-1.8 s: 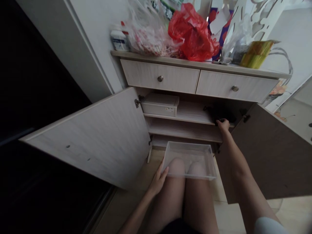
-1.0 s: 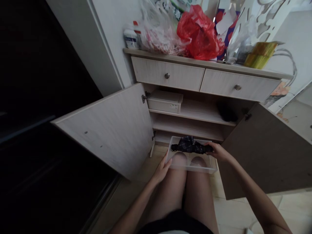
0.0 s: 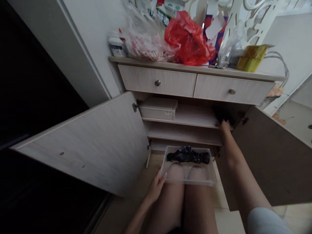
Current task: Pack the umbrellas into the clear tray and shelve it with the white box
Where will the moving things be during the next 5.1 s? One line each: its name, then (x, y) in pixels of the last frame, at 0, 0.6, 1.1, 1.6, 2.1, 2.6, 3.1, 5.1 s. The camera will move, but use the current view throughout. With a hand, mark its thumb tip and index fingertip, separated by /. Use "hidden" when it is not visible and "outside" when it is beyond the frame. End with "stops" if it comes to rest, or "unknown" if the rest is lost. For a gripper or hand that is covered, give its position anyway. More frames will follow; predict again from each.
white box: (158, 109) (158, 109) (158, 109) (158, 109) (158, 109) (158, 109) (158, 109) (170, 112)
navy blue folded umbrella: (221, 116) (212, 123) (189, 164) (185, 165) (188, 166) stops
blue plaid folded umbrella: (230, 117) (230, 117) (230, 117) (230, 117) (226, 114) (224, 118) hidden (188, 174)
left hand: (165, 173)/(166, 165) (166, 172)/(166, 164) (166, 174)/(167, 163) (165, 173)/(165, 163) (165, 172)/(165, 163) (165, 172)/(166, 163) (165, 172)/(166, 163) (181, 115)/(182, 112)
right hand: (218, 123)/(222, 121) (221, 130)/(223, 130) (209, 165)/(209, 163) (206, 166)/(203, 167) (226, 124)/(228, 119) (225, 124)/(227, 123) unknown

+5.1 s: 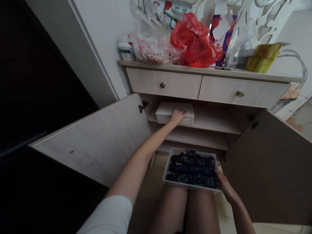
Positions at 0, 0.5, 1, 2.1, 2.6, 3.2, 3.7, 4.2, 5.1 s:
white box: (175, 114) (182, 115) (167, 124) (186, 145) (192, 129) (195, 119) (195, 114) (194, 110) (194, 109)
left hand: (186, 117)/(187, 113) (167, 110)/(167, 113) (146, 125)/(148, 125) (161, 147)/(163, 145) (172, 129)/(172, 129) (179, 122)/(175, 120) (180, 119)/(179, 118) (180, 113)/(180, 115) (177, 114)/(177, 115)

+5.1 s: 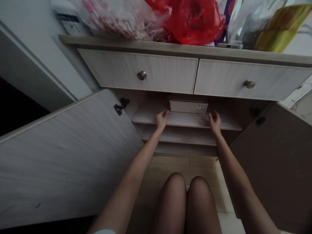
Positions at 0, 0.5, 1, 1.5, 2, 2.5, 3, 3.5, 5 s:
left cabinet door: (68, 162) (68, 162) (92, 166) (147, 135) (155, 130) (153, 128) (153, 128) (150, 135) (151, 139)
right cabinet door: (278, 169) (278, 169) (261, 160) (237, 146) (229, 136) (229, 132) (230, 134) (236, 141) (235, 146)

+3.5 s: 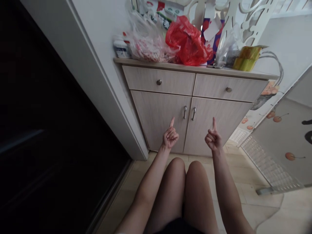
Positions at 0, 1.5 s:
left hand: (172, 128)/(172, 119) (180, 125)/(180, 124)
right hand: (209, 132)/(212, 119) (199, 126)/(197, 125)

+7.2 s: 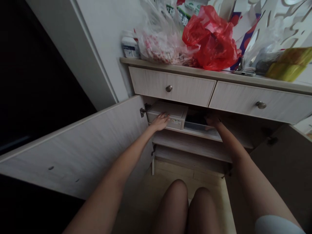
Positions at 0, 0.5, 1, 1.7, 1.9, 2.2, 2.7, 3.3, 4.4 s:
left cabinet door: (83, 151) (83, 151) (83, 151) (83, 151) (83, 151) (83, 151) (107, 159) (163, 145) (169, 134)
right cabinet door: (282, 179) (282, 179) (282, 179) (282, 179) (282, 179) (282, 179) outside (262, 180) (244, 152)
left hand: (169, 119)/(170, 116) (169, 119)/(170, 116) (169, 118)/(169, 115) (169, 116)/(170, 116) (171, 112)/(171, 113) (97, 164)/(92, 146) (37, 179)/(68, 171) (174, 161)/(176, 158) (198, 131)/(197, 130)

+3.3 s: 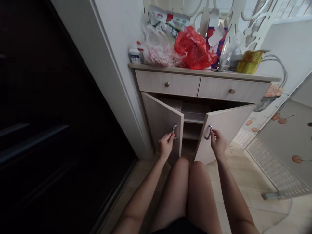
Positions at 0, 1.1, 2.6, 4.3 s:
left cabinet door: (165, 127) (168, 121) stops
left hand: (174, 134)/(175, 134) (190, 116)/(189, 116) (189, 123)/(188, 121) (189, 108)/(190, 118)
right hand: (211, 131)/(210, 131) (199, 112)/(198, 114) (201, 115)/(202, 114) (202, 110)/(200, 118)

